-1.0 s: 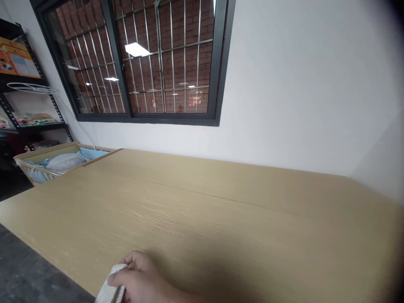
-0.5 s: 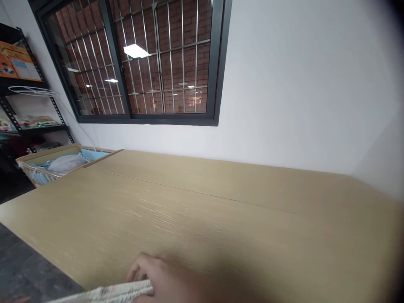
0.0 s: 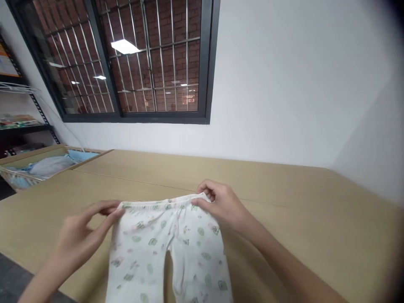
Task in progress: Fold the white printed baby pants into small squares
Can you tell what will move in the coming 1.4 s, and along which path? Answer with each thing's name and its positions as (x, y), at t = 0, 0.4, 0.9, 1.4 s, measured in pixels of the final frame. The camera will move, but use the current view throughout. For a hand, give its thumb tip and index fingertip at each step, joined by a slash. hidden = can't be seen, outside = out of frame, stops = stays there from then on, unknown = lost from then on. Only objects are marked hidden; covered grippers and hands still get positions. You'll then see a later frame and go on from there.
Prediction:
white printed baby pants: (169, 251) (185, 245) (187, 237) (186, 235)
right hand: (195, 199)/(197, 197) (210, 196)/(207, 198) (206, 188)/(205, 190) (205, 186)/(204, 188)

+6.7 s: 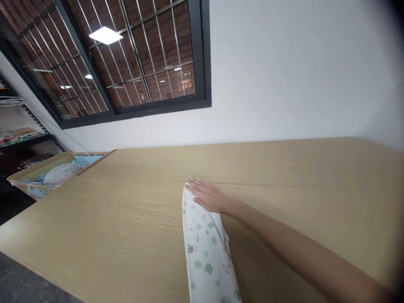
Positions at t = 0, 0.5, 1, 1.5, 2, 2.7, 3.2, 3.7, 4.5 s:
white printed baby pants: (207, 249) (208, 245) (211, 238) (207, 227) (205, 222) (204, 225) (203, 224) (205, 223) (197, 204)

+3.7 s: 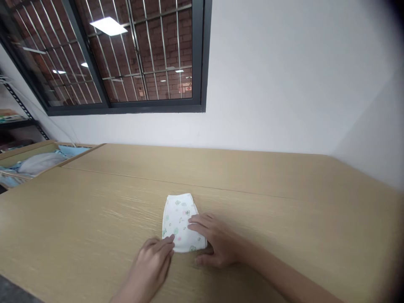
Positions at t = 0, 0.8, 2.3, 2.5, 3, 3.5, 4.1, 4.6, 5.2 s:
white printed baby pants: (183, 225) (179, 206) (179, 204) (181, 204) (182, 201) (186, 205) (187, 203) (186, 205) (187, 207)
left hand: (168, 249)/(177, 248) (165, 199)/(165, 203) (178, 211)/(171, 195) (180, 209)/(174, 192) (170, 206)/(177, 197) (180, 204)/(174, 194) (194, 229)/(197, 224) (197, 231)/(200, 215) (178, 205)/(173, 212)
right hand: (199, 267)/(189, 230) (190, 196)/(190, 193) (184, 210)/(181, 194) (185, 219)/(182, 195) (193, 207)/(185, 193) (196, 187)/(199, 182) (180, 211)/(170, 204) (188, 203)/(182, 192) (198, 190)/(195, 185)

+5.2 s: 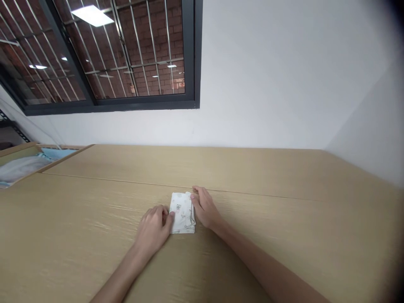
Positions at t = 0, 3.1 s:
white printed baby pants: (182, 213) (164, 294)
right hand: (194, 194)/(191, 188) (208, 226)/(202, 222)

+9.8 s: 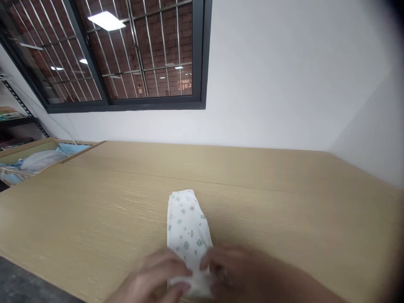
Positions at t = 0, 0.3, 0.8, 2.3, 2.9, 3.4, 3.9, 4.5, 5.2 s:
white printed baby pants: (189, 244) (186, 224) (186, 219) (185, 219) (184, 205) (185, 200) (186, 199) (183, 199) (186, 199)
left hand: (180, 267)/(189, 262) (176, 194)/(177, 194) (190, 240)/(191, 228) (172, 248)/(179, 239) (168, 204)/(169, 210) (168, 192)/(170, 192) (176, 195)/(176, 187) (186, 212)/(177, 194) (187, 212)/(175, 192)
right hand: (215, 269)/(203, 260) (193, 194)/(188, 194) (178, 204)/(173, 194) (188, 219)/(184, 211) (194, 208)/(193, 206) (194, 188)/(195, 191) (193, 185)/(193, 180) (184, 203)/(183, 188) (192, 211)/(186, 191)

